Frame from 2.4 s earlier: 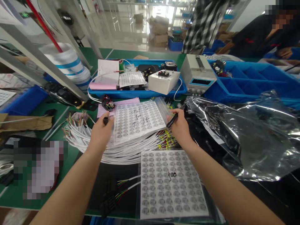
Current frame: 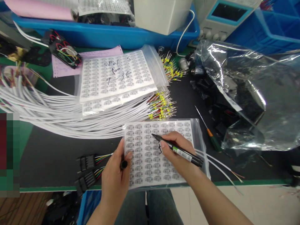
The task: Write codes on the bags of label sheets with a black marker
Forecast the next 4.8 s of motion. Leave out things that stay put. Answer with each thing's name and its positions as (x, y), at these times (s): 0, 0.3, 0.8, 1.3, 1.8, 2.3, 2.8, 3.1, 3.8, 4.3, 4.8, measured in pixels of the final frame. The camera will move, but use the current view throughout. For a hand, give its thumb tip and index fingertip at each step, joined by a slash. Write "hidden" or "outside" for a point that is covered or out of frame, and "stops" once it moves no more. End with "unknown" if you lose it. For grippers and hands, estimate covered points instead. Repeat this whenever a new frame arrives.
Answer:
black marker: (178, 151) (181, 148) (188, 151) (197, 149) (214, 153) (209, 152) (206, 151) (207, 149) (218, 153) (203, 183) (191, 193)
right hand: (163, 143)/(163, 142) (165, 141)/(165, 139) (171, 142)/(171, 143) (181, 137)/(181, 136) (195, 142)/(194, 141) (192, 141)/(191, 138) (188, 141)/(187, 141) (189, 139)/(187, 139) (200, 141)/(197, 142) (184, 171)/(184, 165) (174, 179)/(172, 175)

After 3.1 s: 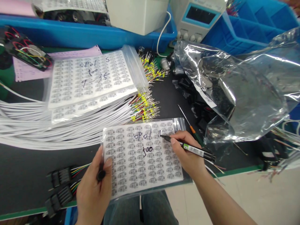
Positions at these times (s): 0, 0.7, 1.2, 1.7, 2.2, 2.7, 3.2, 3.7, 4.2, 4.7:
bag of label sheets marked '500': (144, 158) (144, 157) (146, 155) (146, 156) (145, 155) (144, 154) (143, 154) (142, 157) (137, 177) (124, 157)
black marker: (188, 148) (198, 149) (185, 182) (174, 194) (176, 190) (185, 184) (194, 185) (213, 192) (209, 194) hidden
black marker cap: (101, 174) (101, 175) (102, 175) (102, 175) (102, 175) (101, 174) (101, 175) (96, 178) outside hidden
left hand: (109, 160)/(101, 147) (108, 160)/(100, 146) (109, 162)/(103, 147) (110, 161)/(103, 147) (109, 161)/(101, 147) (108, 161)/(100, 147) (108, 160)/(99, 146) (105, 164)/(97, 151) (87, 198)/(80, 184) unknown
right hand: (172, 139)/(170, 139) (182, 140)/(180, 140) (168, 171)/(167, 166) (158, 181)/(156, 178) (159, 182)/(157, 179) (170, 174)/(168, 171) (176, 175)/(175, 174) (197, 179)/(196, 165) (192, 183)/(200, 172) unknown

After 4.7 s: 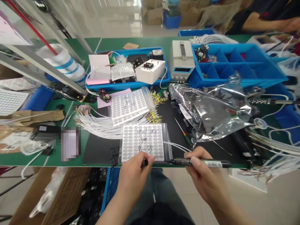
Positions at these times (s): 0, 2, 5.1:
bag of label sheets marked '500': (144, 142) (144, 142) (156, 171)
right hand: (192, 158)/(190, 161) outside unknown

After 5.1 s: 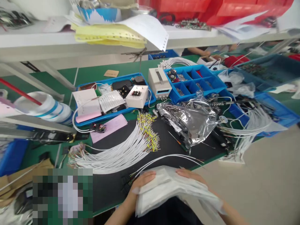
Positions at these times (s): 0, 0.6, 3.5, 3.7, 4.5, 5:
bag of label sheets marked '500': (171, 187) (173, 181) (146, 153) stops
stack of pink and white paper slips: (7, 111) (7, 111) (7, 111) (7, 111) outside outside
left hand: (150, 185)/(153, 178) (158, 189)/(159, 177) unknown

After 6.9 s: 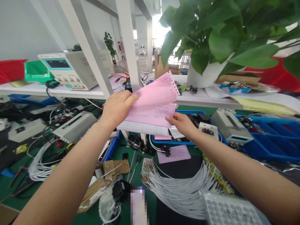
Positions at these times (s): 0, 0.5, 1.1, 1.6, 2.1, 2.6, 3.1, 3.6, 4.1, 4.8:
stack of pink and white paper slips: (148, 108) (146, 109) (146, 112) (145, 116) (147, 117) (148, 113) (147, 118) (148, 116) stops
left hand: (131, 100)/(135, 98) (129, 108)/(135, 98) (125, 104)/(129, 104) (131, 121)/(129, 107) (129, 118)/(128, 112) (130, 118)/(129, 120) (130, 119)/(131, 116) (131, 114)/(134, 112) (130, 114)/(132, 107) (130, 110)/(133, 106)
right hand: (166, 118)/(165, 119) (166, 118)/(165, 119) (166, 118)/(164, 119) (167, 116)/(166, 119) (167, 117)/(166, 120) (177, 109)/(174, 103) (130, 103)/(134, 96) (130, 103)/(136, 99) (132, 103)/(136, 99) (132, 102)/(136, 98)

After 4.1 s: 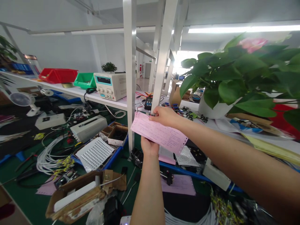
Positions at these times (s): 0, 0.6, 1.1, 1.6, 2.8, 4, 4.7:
stack of pink and white paper slips: (159, 133) (159, 131) (159, 130) (156, 130) (152, 150) outside outside
left hand: (145, 127)/(148, 122) (146, 124)/(148, 121) (147, 127)/(147, 125) (140, 125)/(130, 120) (137, 138)/(138, 136) outside outside
right hand: (150, 119)/(154, 116) (151, 118)/(153, 115) (151, 118)/(154, 116) (150, 119)/(154, 115) (150, 120)/(154, 116) (190, 218)/outside outside

